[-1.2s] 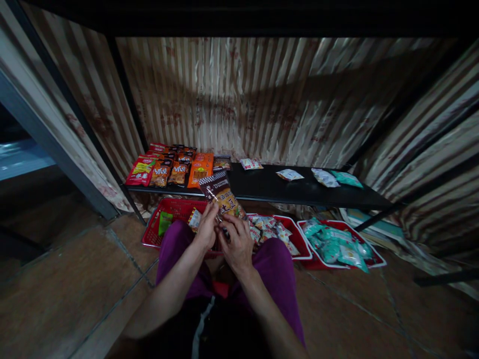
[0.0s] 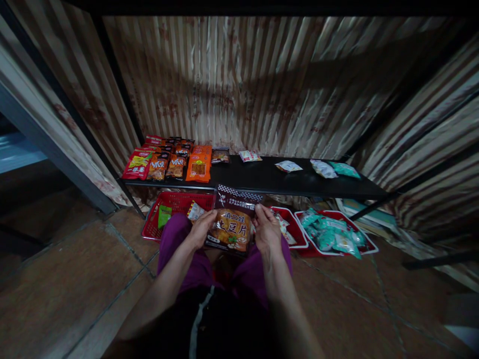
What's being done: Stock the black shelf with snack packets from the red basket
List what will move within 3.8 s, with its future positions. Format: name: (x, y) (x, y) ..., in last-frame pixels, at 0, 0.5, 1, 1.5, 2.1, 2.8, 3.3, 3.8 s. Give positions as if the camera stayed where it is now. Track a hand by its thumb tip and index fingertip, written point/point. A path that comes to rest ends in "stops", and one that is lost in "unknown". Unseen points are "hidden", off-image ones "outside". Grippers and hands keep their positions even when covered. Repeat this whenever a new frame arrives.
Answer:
dark brown potato slice packet with checkered top: (234, 221) (230, 226) (230, 231) (242, 228) (225, 208) (223, 194) (226, 194) (217, 205)
left hand: (219, 212)/(220, 212) (216, 196)/(219, 198) (217, 197)/(218, 201) (228, 222)/(228, 219) (209, 207)/(211, 207) (212, 205)/(211, 202) (221, 214)/(216, 206) (197, 189)/(188, 181)

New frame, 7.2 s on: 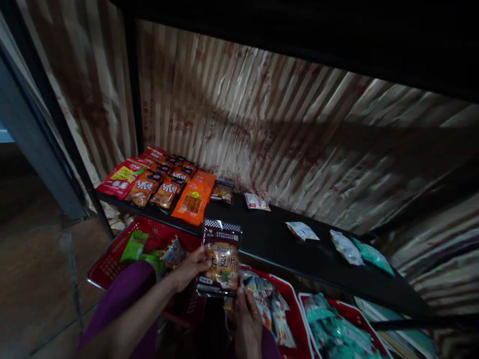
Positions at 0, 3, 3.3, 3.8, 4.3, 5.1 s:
dark brown potato slice packet with checkered top: (220, 259) (224, 201) (224, 201) (224, 201) (224, 201) (221, 198)

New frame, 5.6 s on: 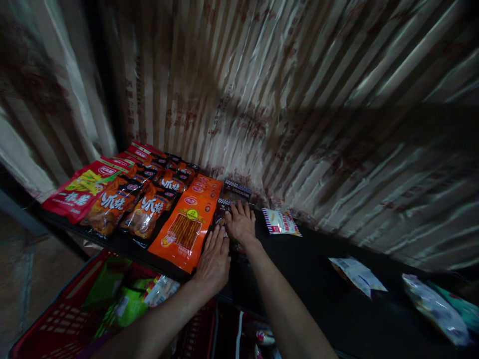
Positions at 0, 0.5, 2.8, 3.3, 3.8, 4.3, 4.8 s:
dark brown potato slice packet with checkered top: hidden hidden outside (164, 351) outside outside hidden
right hand: (228, 211)/(232, 202) (220, 210)/(227, 201) outside outside outside outside unknown

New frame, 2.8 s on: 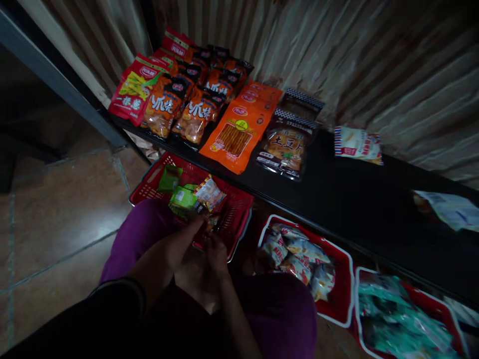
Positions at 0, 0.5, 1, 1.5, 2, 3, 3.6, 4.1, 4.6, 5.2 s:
dark brown potato slice packet with checkered top: (210, 224) (213, 223) (220, 228) (228, 290) outside outside outside outside outside (293, 351)
right hand: (209, 238)/(205, 233) (213, 236)/(208, 231) (218, 246)/(214, 237) (219, 290)/(234, 264) (250, 349)/(255, 317) outside/(306, 353) unknown

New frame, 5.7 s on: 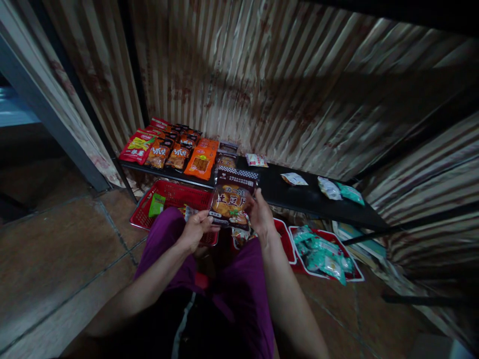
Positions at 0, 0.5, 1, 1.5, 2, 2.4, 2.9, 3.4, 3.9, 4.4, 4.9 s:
dark brown potato slice packet with checkered top: (233, 197) (223, 191) (216, 200) (217, 205) (221, 203) (226, 202) (235, 190) (229, 191) (230, 214) stops
left hand: (218, 217)/(218, 217) (214, 214)/(213, 214) (216, 172)/(217, 165) (212, 169)/(215, 171) (219, 168)/(221, 169) (218, 174)/(222, 170) (240, 201)/(236, 193) (219, 194)/(221, 193) (215, 208)/(219, 207) (217, 208)/(219, 207) (217, 200)/(217, 205)
right hand: (257, 189)/(249, 190) (239, 212)/(241, 214) (233, 219)/(235, 215) (242, 223)/(240, 223) (245, 222)/(244, 221) (249, 222)/(248, 220) (238, 223)/(239, 213) (222, 232)/(215, 219) (251, 203)/(248, 202) (249, 202)/(248, 204) (247, 203)/(245, 204)

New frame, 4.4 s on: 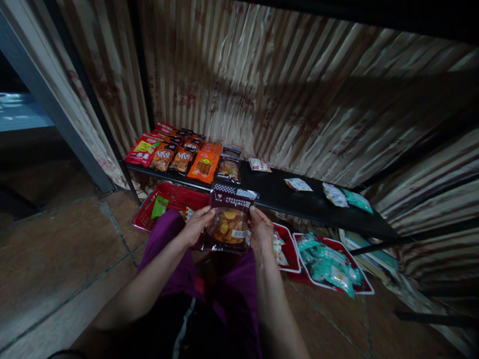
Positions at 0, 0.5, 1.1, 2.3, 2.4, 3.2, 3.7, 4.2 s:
dark brown potato slice packet with checkered top: (230, 218) (228, 219) (221, 206) (235, 206) (234, 208) (226, 195) (238, 199) (227, 202)
left hand: (218, 211)/(220, 211) (217, 203)/(218, 208) (211, 204)/(213, 202) (220, 225)/(219, 212) (220, 226)/(220, 213) (224, 220)/(222, 205) (224, 215)/(220, 206) (216, 202)/(214, 198)
right hand: (250, 206)/(249, 208) (248, 207)/(246, 208) (237, 217)/(238, 213) (250, 213)/(252, 214) (251, 213)/(252, 214) (226, 225)/(232, 207) (242, 219)/(240, 216) (231, 219)/(231, 220)

